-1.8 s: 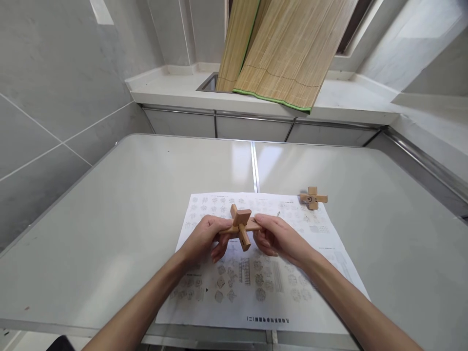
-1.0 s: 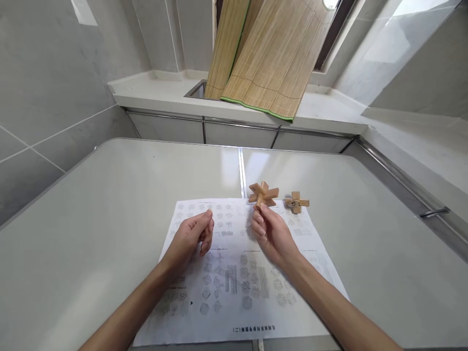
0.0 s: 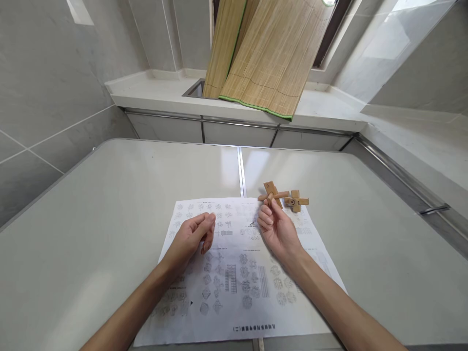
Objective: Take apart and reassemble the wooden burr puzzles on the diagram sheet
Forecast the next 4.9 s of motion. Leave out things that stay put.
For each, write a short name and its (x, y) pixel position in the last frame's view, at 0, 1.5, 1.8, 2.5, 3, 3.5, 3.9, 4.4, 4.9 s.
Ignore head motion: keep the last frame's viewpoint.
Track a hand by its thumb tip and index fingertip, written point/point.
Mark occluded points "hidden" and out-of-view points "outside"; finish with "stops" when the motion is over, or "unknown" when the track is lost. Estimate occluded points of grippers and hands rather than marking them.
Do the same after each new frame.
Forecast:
left hand: (216, 214)/(207, 240) (216, 215)/(206, 241) (216, 215)/(205, 242) (213, 213)/(204, 236) (205, 216)/(198, 233) (202, 220)/(199, 232) stops
right hand: (270, 196)/(271, 201) (261, 202)/(268, 209) (261, 202)/(268, 209) (260, 205)/(268, 213) (258, 209)/(269, 217) stops

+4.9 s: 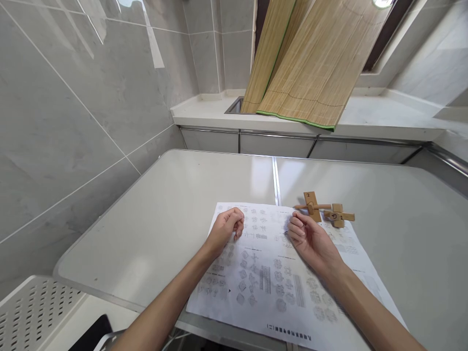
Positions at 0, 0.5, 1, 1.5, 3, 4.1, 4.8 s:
light wooden block burr puzzle: (338, 215) (338, 215) (338, 215) (338, 215) (338, 215) (335, 209) (348, 196)
right hand: (294, 213)/(306, 222) (295, 213)/(306, 222) (294, 213)/(306, 222) (295, 213)/(306, 222) (316, 204)/(318, 219) (346, 200)/(347, 209) (365, 194)/(358, 202)

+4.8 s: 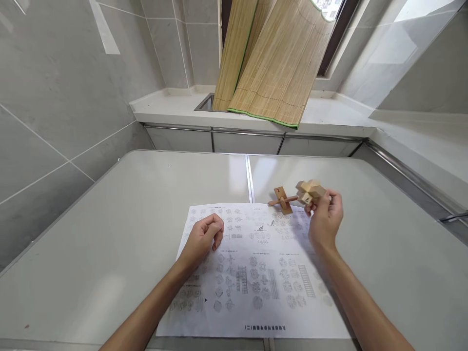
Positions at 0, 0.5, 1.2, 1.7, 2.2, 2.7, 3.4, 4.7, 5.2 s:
light wooden block burr puzzle: (310, 193) (234, 232) (235, 235) (237, 242) (236, 234) (239, 243) (237, 236) stops
left hand: (221, 222)/(218, 235) (246, 244)/(243, 225) (245, 253)/(242, 222) (244, 265)/(248, 231) (245, 251)/(238, 222) (245, 264)/(246, 230) (246, 258)/(238, 221) (248, 255)/(242, 220) (248, 257)/(242, 219)
right hand: (324, 189)/(319, 197) (243, 232)/(241, 229) (241, 243)/(246, 252) (240, 251)/(233, 265) (248, 226)/(245, 230) (243, 250)/(238, 255) (239, 242)/(234, 245) (247, 230)/(234, 229) (248, 226)/(236, 230)

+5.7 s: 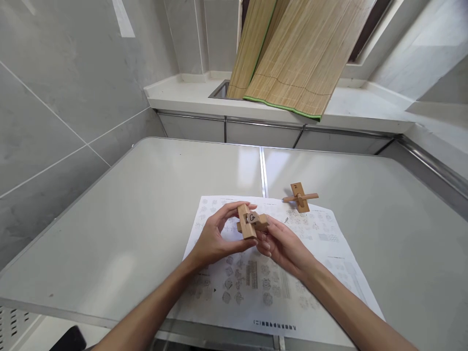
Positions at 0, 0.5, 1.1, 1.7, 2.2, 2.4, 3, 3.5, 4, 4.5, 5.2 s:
light wooden block burr puzzle: (251, 222) (258, 213) (259, 213) (256, 216) hidden hidden hidden hidden hidden hidden hidden
light notched wooden piece: hidden (220, 205) (215, 205) (210, 205) (210, 205) (210, 205) (210, 205) (214, 208) (225, 219) (234, 233) (228, 228)
light notched wooden piece: hidden hidden hidden hidden (240, 212) (210, 201) (208, 210) (208, 211) (217, 217) (225, 233) (220, 230)
light notched wooden piece: hidden hidden hidden hidden (259, 215) (257, 214) (257, 215) (254, 220) (253, 220) (247, 225) (238, 222)
left hand: (256, 245)/(250, 206) (230, 212)/(218, 198) (222, 211)/(213, 191) (249, 227)/(246, 228) (236, 220)/(229, 227) (215, 205)/(205, 216) (216, 213)/(202, 220) (226, 213)/(214, 189) (237, 227)/(221, 194) (247, 246)/(241, 212) (242, 235)/(236, 211)
right hand: (264, 219)/(258, 228) (267, 215)/(268, 223) (269, 214)/(267, 221) (267, 215)/(257, 224) (258, 222)/(260, 220) (260, 221)/(261, 219) (260, 222)/(262, 223) (259, 224)/(263, 228) (258, 227)/(263, 232) (251, 235)/(250, 226) (252, 237)/(248, 231)

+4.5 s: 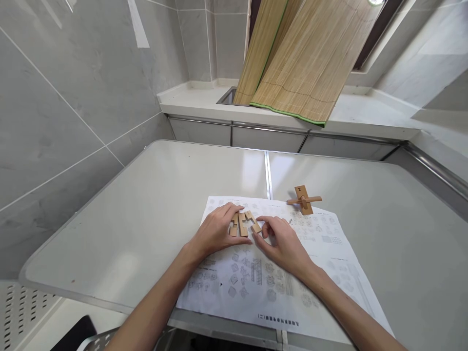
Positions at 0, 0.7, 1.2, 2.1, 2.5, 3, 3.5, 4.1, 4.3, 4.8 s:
dark wooden cross burr puzzle: (303, 200) (303, 200) (303, 200) (303, 200) (304, 199) (274, 206) (258, 239) (253, 226) stops
light notched wooden piece: (243, 225) (237, 222) (216, 202) stops
light notched wooden piece: (234, 226) (229, 223) (210, 205) (211, 207) (209, 203) stops
light notched wooden piece: (253, 222) (245, 219) (221, 199) stops
left hand: (252, 243)/(247, 211) (247, 233)/(242, 210) (227, 206)/(216, 193) (228, 206)/(214, 189) (237, 214)/(237, 210) (253, 227)/(246, 210) (255, 285)/(268, 222) (261, 262)/(256, 209) (262, 261)/(256, 210) (262, 254)/(255, 207)
right hand: (256, 233)/(255, 224) (257, 235)/(253, 229) (262, 227)/(257, 226) (299, 198)/(288, 210) (305, 197)/(302, 201) (276, 217)/(287, 240) (270, 252)/(290, 267) (264, 225)/(275, 249) (264, 225)/(276, 249) (266, 222)/(279, 245)

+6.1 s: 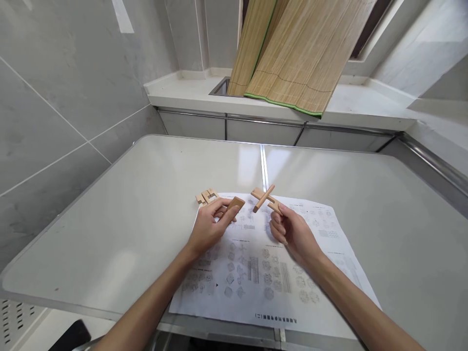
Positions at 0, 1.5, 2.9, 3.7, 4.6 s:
dark notched wooden slat: (233, 208) (230, 223) (230, 223) hidden hidden
dark slotted wooden slat: (264, 198) (250, 227) (244, 224) (244, 239) (239, 231)
dark notched wooden slat: (267, 200) (255, 226) (265, 224) (272, 204) (270, 206)
left hand: (240, 208)/(240, 211) (260, 262)/(255, 205) (256, 253)/(247, 204) (251, 263)/(258, 222) (240, 237)/(253, 221)
right hand: (277, 204)/(281, 225) (265, 222)/(283, 246) (273, 219)/(293, 242) (282, 207)/(289, 227) (280, 209)/(288, 230)

